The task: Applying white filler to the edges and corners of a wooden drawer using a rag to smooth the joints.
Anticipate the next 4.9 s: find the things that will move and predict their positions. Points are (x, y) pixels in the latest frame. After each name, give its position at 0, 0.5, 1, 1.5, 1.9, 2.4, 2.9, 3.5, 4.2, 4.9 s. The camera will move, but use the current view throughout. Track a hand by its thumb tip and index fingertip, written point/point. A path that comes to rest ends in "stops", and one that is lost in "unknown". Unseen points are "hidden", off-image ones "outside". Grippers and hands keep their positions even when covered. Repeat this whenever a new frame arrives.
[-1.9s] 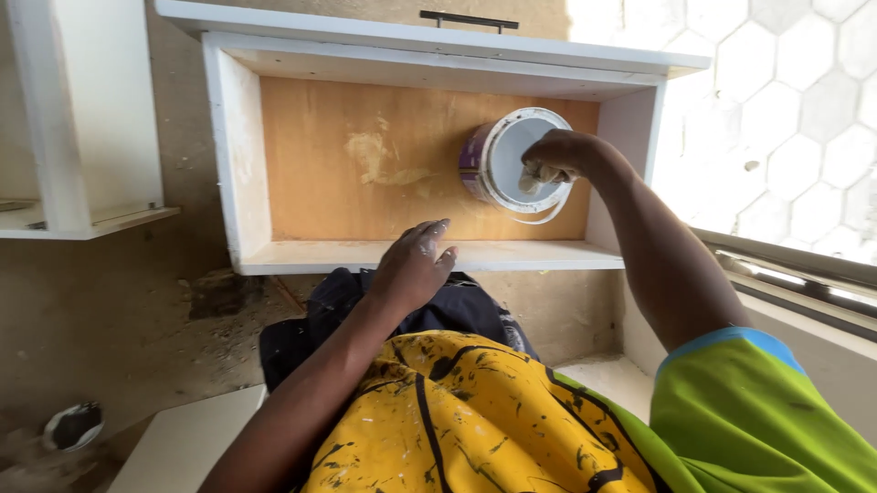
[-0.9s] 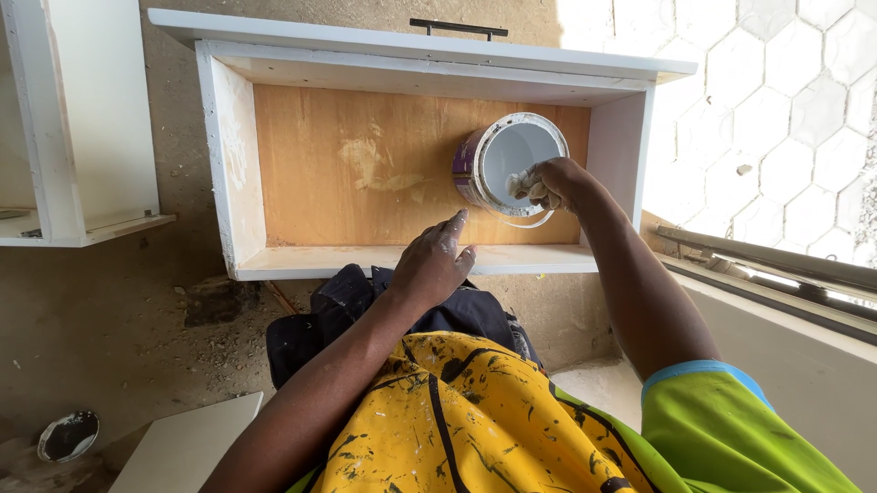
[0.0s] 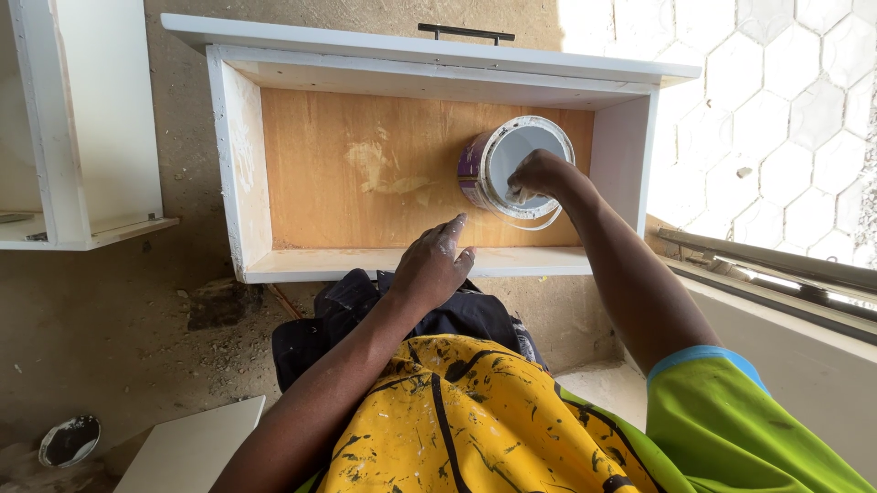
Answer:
white filler-soaked rag: (519, 193) (517, 191) (527, 212) (494, 292) (461, 274) (458, 364) (513, 319) (570, 215) (553, 249) (536, 329)
left hand: (469, 250)/(462, 215) (466, 257)/(460, 222) (447, 286)/(447, 245) (400, 342)/(403, 289) (331, 393)/(334, 334) (368, 381)/(370, 322) (414, 347)/(412, 295) (457, 272)/(446, 233) (349, 316)/(350, 274) (369, 337)/(375, 300)
right hand: (512, 183)/(515, 181) (511, 183)/(514, 182) (530, 196)/(531, 206) (492, 272)/(490, 281) (470, 269)/(465, 274) (467, 356)/(458, 360) (527, 310)/(508, 307) (578, 200)/(561, 202) (574, 251)/(546, 239) (552, 324)/(530, 322)

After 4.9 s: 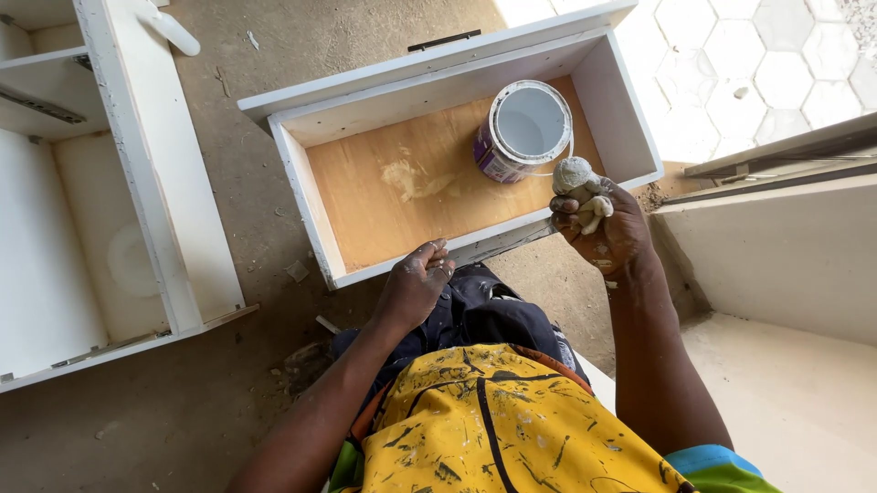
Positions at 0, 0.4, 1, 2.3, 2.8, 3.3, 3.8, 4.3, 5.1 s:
white filler-soaked rag: (580, 186) (586, 121) (570, 91) (507, 28) (480, 19) (445, 50) (460, 37) (523, 28) (563, 18)
left hand: (450, 264)/(444, 240) (489, 192)/(478, 176) (513, 130)/(498, 122) (441, 102)/(432, 105) (413, 111)/(407, 116) (414, 109)/(408, 114) (406, 121)/(401, 125) (450, 113)/(439, 113) (532, 98)/(524, 97)
right hand: (590, 177)/(572, 182) (594, 112)/(573, 105) (574, 80)/(563, 79) (509, 20)/(509, 21) (475, 19)/(479, 9) (440, 54)/(438, 46) (456, 36)/(452, 30) (515, 33)/(519, 28) (561, 13)/(561, 12)

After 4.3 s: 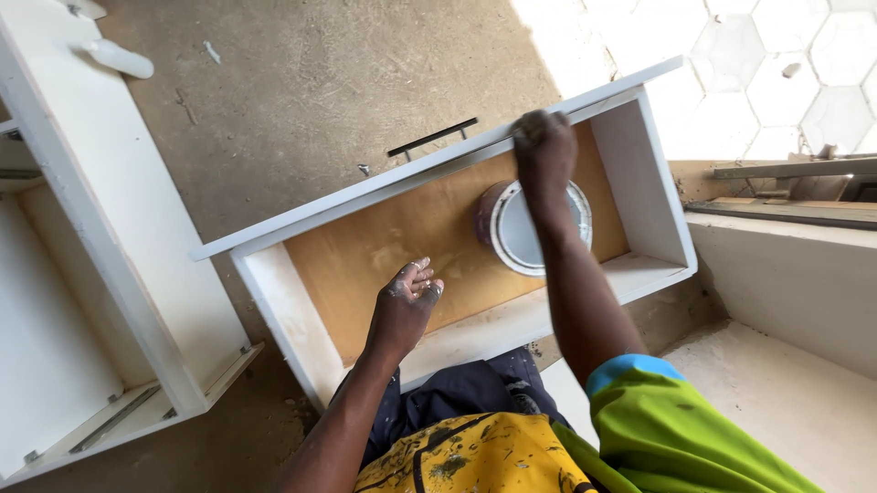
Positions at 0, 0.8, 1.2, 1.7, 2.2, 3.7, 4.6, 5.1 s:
white filler-soaked rag: (528, 129) (579, 101) (576, 103) (671, 65) (497, 133) (361, 284) (626, 263) (622, 305)
left hand: (439, 284)/(427, 263) (539, 249)/(529, 229) (550, 237)/(535, 221) (535, 252)/(520, 234) (480, 282)/(471, 265) (332, 362)/(337, 336) (546, 256)/(536, 261) (547, 277)/(535, 277)
right hand: (517, 134)/(523, 129) (577, 98)/(576, 90) (575, 102)/(576, 96) (675, 61)/(672, 53) (496, 131)/(491, 126) (354, 295)/(356, 275) (627, 273)/(620, 257) (627, 315)/(622, 294)

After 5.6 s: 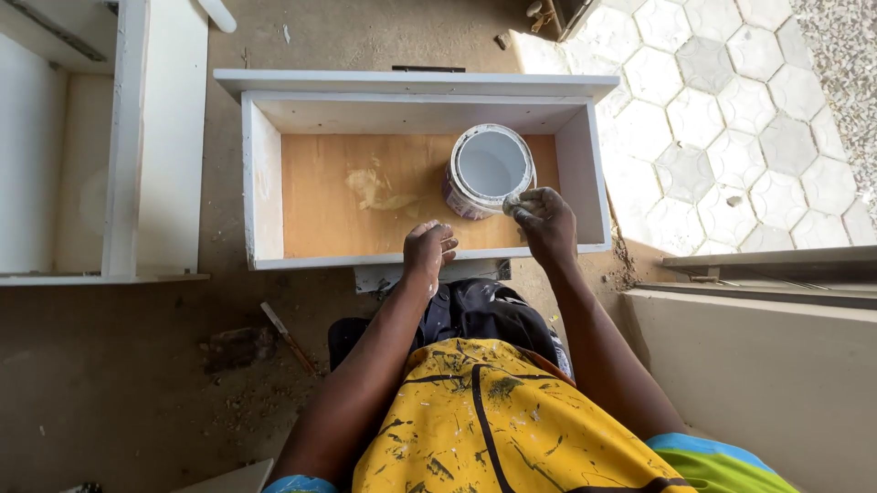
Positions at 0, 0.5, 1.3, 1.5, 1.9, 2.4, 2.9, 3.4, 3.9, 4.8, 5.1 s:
white filler-soaked rag: (517, 205) (517, 165) (478, 166) (477, 163) (493, 173) (496, 178) (513, 179) (593, 238) (664, 250) (656, 110) (624, 99)
left hand: (448, 226)/(436, 225) (492, 216)/(474, 206) (505, 240)/(475, 220) (506, 242)/(477, 221) (511, 241)/(483, 222) (509, 254)/(482, 235) (520, 264)/(493, 244) (568, 306)/(540, 282) (608, 294)/(581, 273) (647, 232)/(614, 226) (638, 241)/(608, 236)
right hand: (517, 211)/(522, 197) (519, 172)/(515, 161) (483, 167)/(480, 163) (480, 167)/(481, 165) (495, 162)/(490, 169) (491, 167)/(495, 174) (506, 166)/(511, 171) (583, 230)/(600, 239) (663, 238)/(668, 253) (662, 109)/(652, 111) (631, 97)/(617, 103)

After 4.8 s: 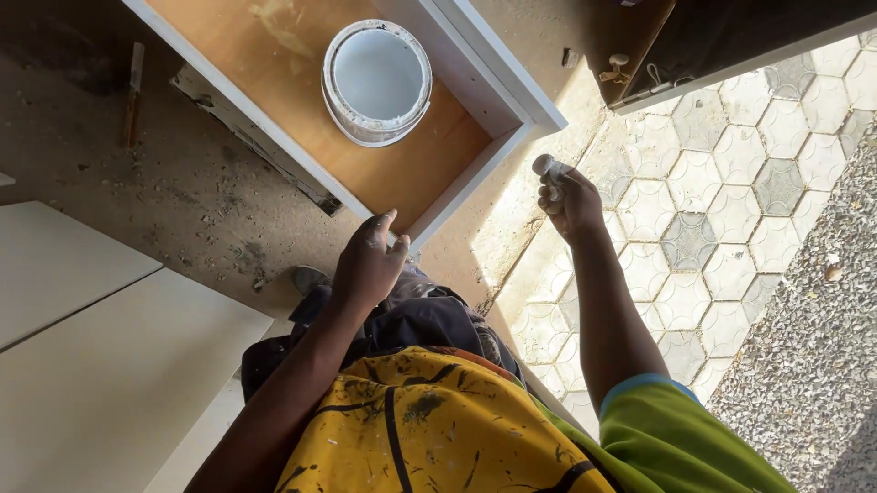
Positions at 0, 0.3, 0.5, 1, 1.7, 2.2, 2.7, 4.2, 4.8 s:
white filler-soaked rag: (550, 171) (536, 134) (529, 123) (504, 153) (485, 169) (393, 274) (406, 286) (253, 123) (357, 63)
left hand: (402, 240)/(392, 214) (394, 245)/(384, 221) (402, 246)/(392, 223) (412, 236)/(403, 213) (402, 242)/(394, 218) (379, 256)/(374, 233) (335, 284)/(334, 261) (174, 63)/(203, 72) (196, 8)/(224, 3)
right hand: (554, 175)/(547, 170) (542, 137)/(529, 133) (533, 127)/(524, 123) (502, 156)/(498, 154) (485, 172)/(485, 173) (396, 287)/(392, 275) (403, 294)/(408, 282) (244, 123)/(263, 126) (351, 63)/(365, 66)

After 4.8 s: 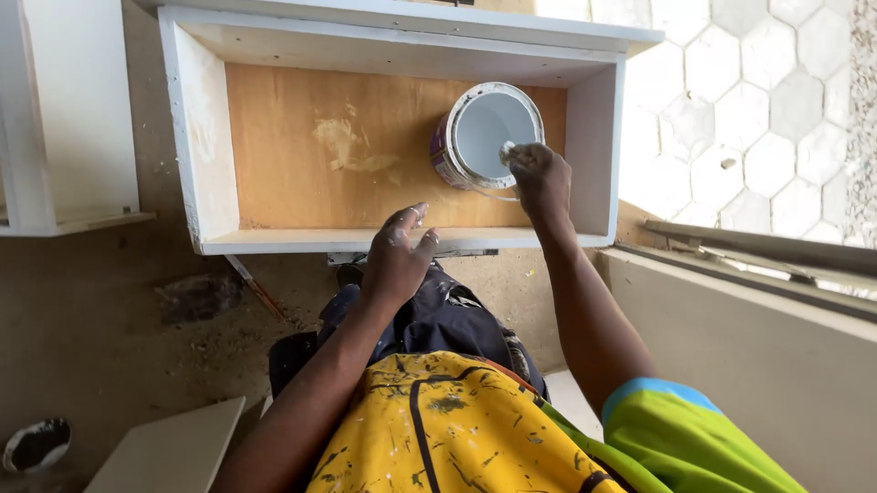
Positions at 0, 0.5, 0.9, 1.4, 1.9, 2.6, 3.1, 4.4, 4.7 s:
white filler-soaked rag: (511, 153) (480, 127) (482, 127) (487, 151) (494, 167) (500, 131) (498, 132) (490, 232) (458, 301)
left hand: (434, 231)/(425, 207) (436, 216)/(424, 194) (407, 204)/(396, 186) (436, 219)/(430, 202) (433, 229)/(425, 213) (418, 168)/(329, 148) (445, 180)/(433, 164) (407, 271)/(397, 241) (391, 294)/(384, 259)
right hand: (512, 159)/(514, 149) (481, 132)/(482, 131) (478, 129)/(478, 137) (491, 149)/(484, 154) (503, 159)/(491, 160) (508, 120)/(499, 126) (507, 124)/(501, 134) (498, 220)/(479, 224) (465, 295)/(453, 289)

